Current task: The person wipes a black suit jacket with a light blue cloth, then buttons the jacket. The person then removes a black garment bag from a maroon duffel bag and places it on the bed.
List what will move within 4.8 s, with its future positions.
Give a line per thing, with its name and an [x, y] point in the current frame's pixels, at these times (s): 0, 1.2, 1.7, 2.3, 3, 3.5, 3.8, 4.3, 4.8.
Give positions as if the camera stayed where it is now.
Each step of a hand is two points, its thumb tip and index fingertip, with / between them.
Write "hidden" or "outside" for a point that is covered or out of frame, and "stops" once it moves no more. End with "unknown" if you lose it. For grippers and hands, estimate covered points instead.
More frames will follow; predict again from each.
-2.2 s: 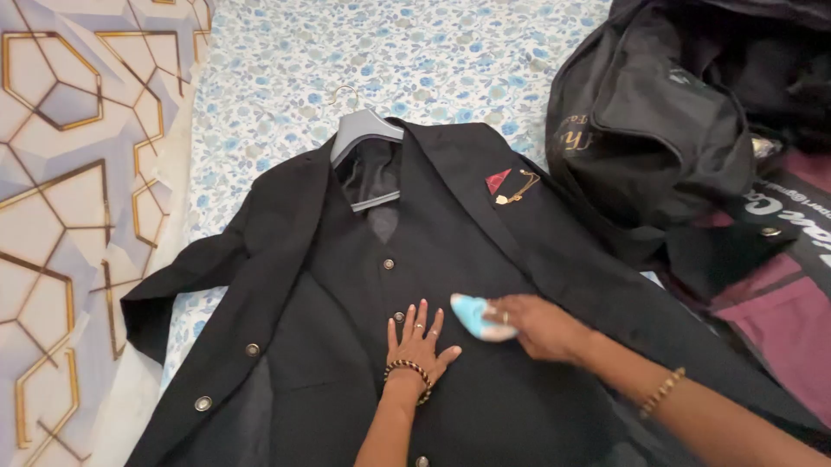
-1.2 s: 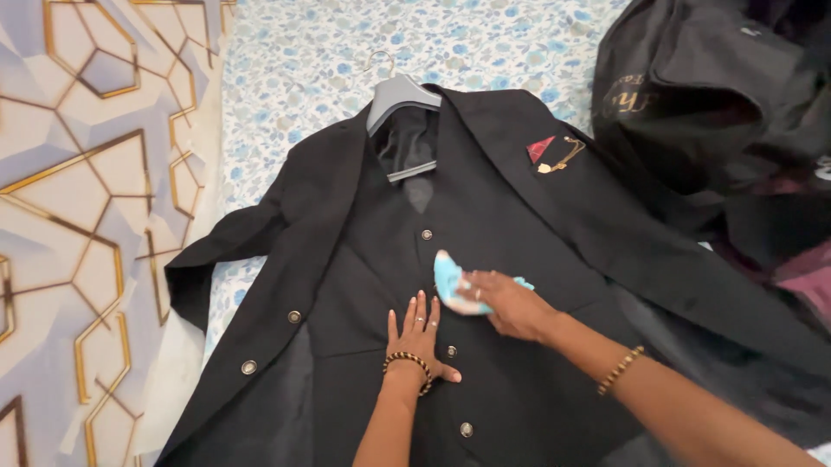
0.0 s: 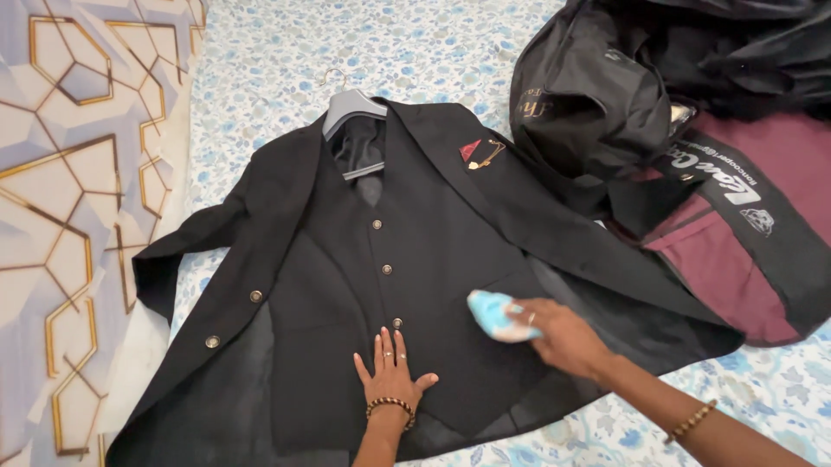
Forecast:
light blue cloth: [501, 317] [354, 237] [346, 307] [349, 309] [359, 333] [348, 261] [340, 280] [323, 218] [342, 265]
black suit jacket: [396, 272] [396, 272] [393, 272] [395, 270] [395, 270] [395, 270] [395, 256] [400, 241] [406, 245]
left hand: [437, 376]/[394, 333] [313, 308]/[280, 312] [279, 326]/[275, 333] [324, 306]/[318, 283] [346, 368]/[341, 302] [338, 312]/[323, 273] [321, 283]/[322, 252] [287, 259]/[269, 226] [287, 262]/[297, 229]
right hand: [536, 341]/[509, 319] [379, 251]/[359, 225] [383, 316]/[348, 322] [375, 321]/[337, 306] [397, 345]/[361, 336] [376, 273]/[347, 249] [367, 300]/[336, 288] [349, 236]/[321, 213] [366, 261]/[345, 260]

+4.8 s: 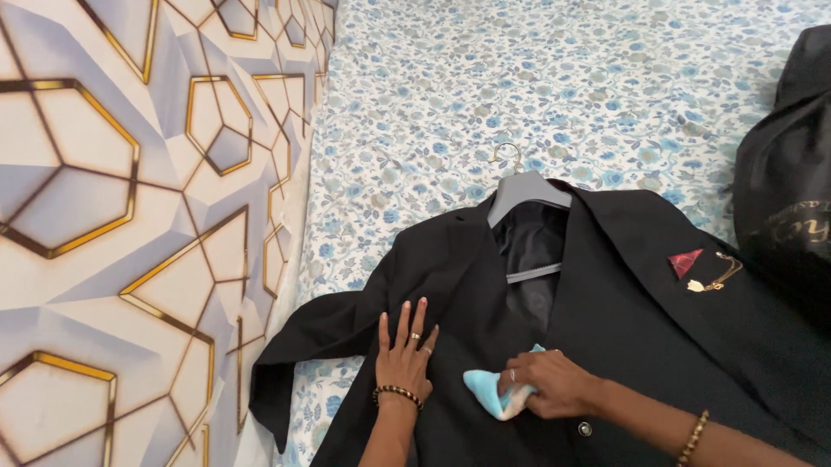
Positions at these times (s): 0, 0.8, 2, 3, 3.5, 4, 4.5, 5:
light blue cloth: [497, 392] outside outside outside outside outside outside outside
black suit jacket: [558, 357] [567, 403] stops
left hand: [422, 368]/[436, 327] [413, 369]/[435, 331] outside outside outside outside outside/[525, 461] outside/[512, 452]
right hand: [532, 393]/[500, 385] outside outside outside outside outside outside outside

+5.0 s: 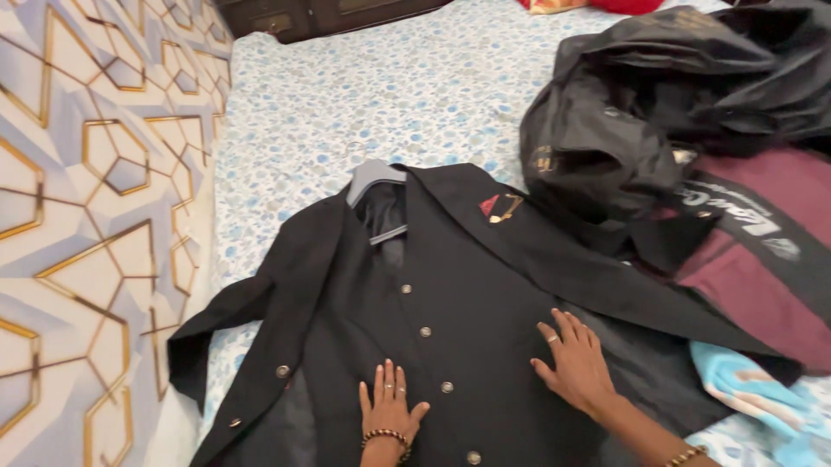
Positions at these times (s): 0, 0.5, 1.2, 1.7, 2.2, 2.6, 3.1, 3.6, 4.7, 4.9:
black suit jacket: [426, 331] [426, 331] [426, 331] [426, 331] [432, 296] [433, 297] [441, 294] [436, 284] [443, 287] [443, 291]
left hand: [426, 403]/[396, 368] [430, 391]/[398, 360] [441, 418]/[401, 357] [289, 407]/[271, 368] [273, 398]/[271, 393] [379, 332]/[374, 319] [428, 335]/[414, 316] [399, 325]/[408, 326] [346, 321]/[331, 293] [371, 333]/[362, 310]
right hand: [536, 363]/[541, 321] [580, 328]/[596, 322] [408, 384]/[401, 346] [385, 385]/[372, 356] [390, 380]/[380, 353] [398, 358]/[395, 345] [433, 284]/[434, 300] [399, 295]/[405, 291] [427, 291]/[436, 284] [438, 298]/[449, 296]

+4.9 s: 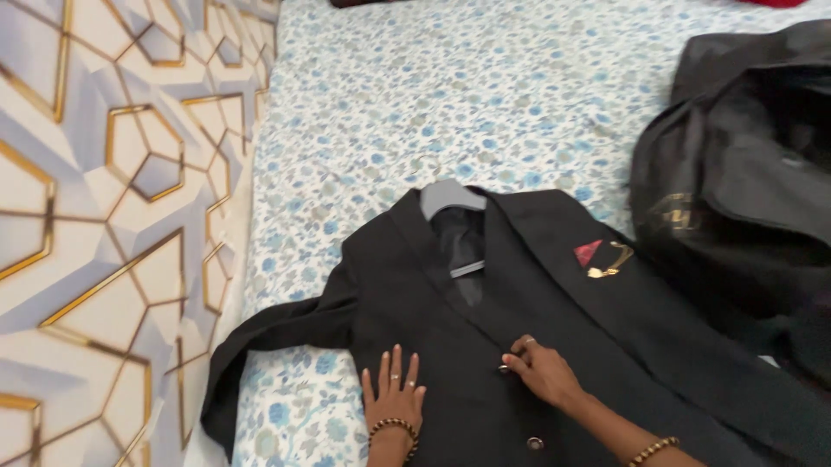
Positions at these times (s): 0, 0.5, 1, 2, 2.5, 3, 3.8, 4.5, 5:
light blue cloth: hidden outside outside outside outside outside outside outside [691, 464]
black suit jacket: [509, 344] [505, 349] [537, 348] [500, 352] [510, 360] [526, 405] stops
left hand: [422, 387]/[413, 355] [542, 383]/[525, 345] [617, 339]/[567, 343] [511, 364]/[486, 338] [518, 392]/[491, 342] outside/[579, 453] outside outside outside
right hand: [506, 357]/[517, 353] [684, 412]/[690, 368] [745, 398]/[739, 377] [684, 455]/[700, 435] outside/[721, 462] outside outside outside outside/[677, 462]

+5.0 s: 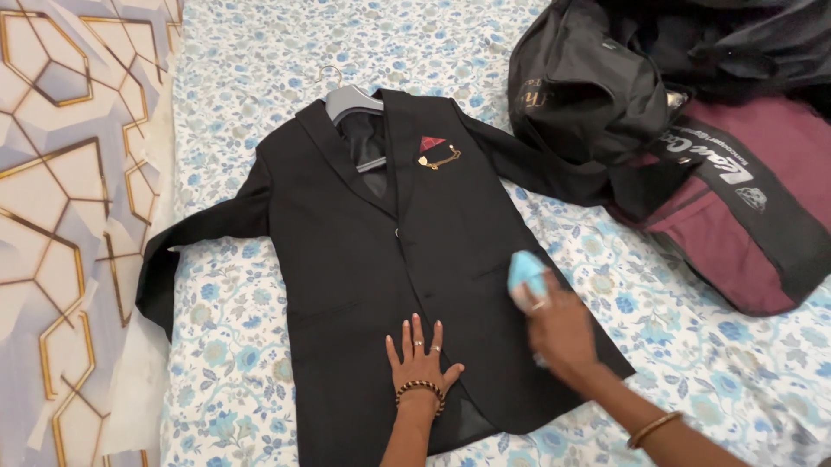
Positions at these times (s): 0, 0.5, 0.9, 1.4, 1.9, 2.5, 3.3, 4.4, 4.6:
light blue cloth: [528, 282] [590, 308] [439, 306] [362, 419] [334, 419] [345, 426] [355, 438] [350, 242] [309, 346]
left hand: [467, 365]/[438, 318] [473, 377]/[431, 328] [380, 377]/[358, 347] [317, 414]/[306, 376] [316, 420]/[306, 381] [321, 411]/[310, 380] [325, 408]/[307, 382] [308, 302]/[298, 289] [299, 287]/[293, 280]
right hand: [540, 319]/[523, 287] [614, 364]/[588, 314] [466, 332]/[440, 302] [412, 451]/[361, 442] [387, 442]/[340, 433] [391, 444]/[350, 438] [390, 423]/[358, 423] [363, 273]/[348, 246] [342, 356]/[316, 352]

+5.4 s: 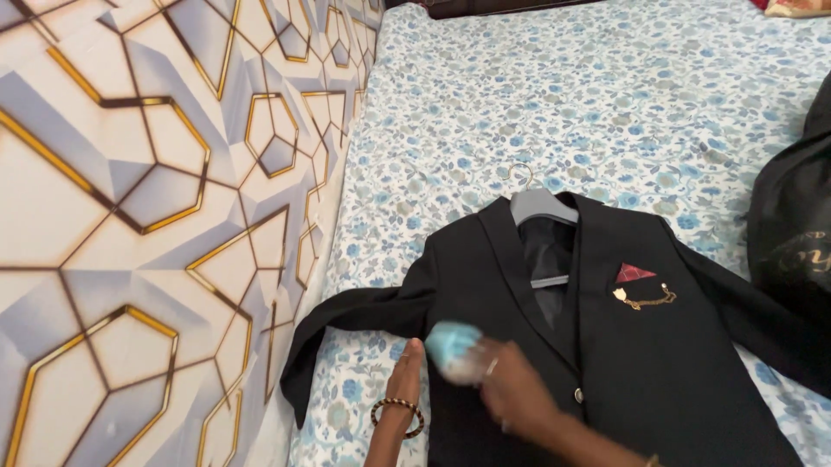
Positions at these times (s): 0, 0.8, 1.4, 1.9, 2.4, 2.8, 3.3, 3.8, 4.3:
light blue cloth: [458, 352] [471, 256] [469, 397] outside outside [629, 411] [646, 398] [606, 367] [724, 328]
left hand: [414, 342]/[412, 343] [419, 310]/[416, 305] [431, 385]/[421, 385] [421, 455]/outside outside [541, 429]/[512, 395] [588, 441]/[575, 358] [583, 426]/[566, 340] [590, 365]/[575, 307]
right hand: [490, 383]/[470, 361] [488, 293]/[467, 261] [506, 435]/[473, 400] outside outside [634, 448]/[633, 409] [676, 455]/[646, 421] [615, 421]/[604, 387] [716, 346]/[734, 332]

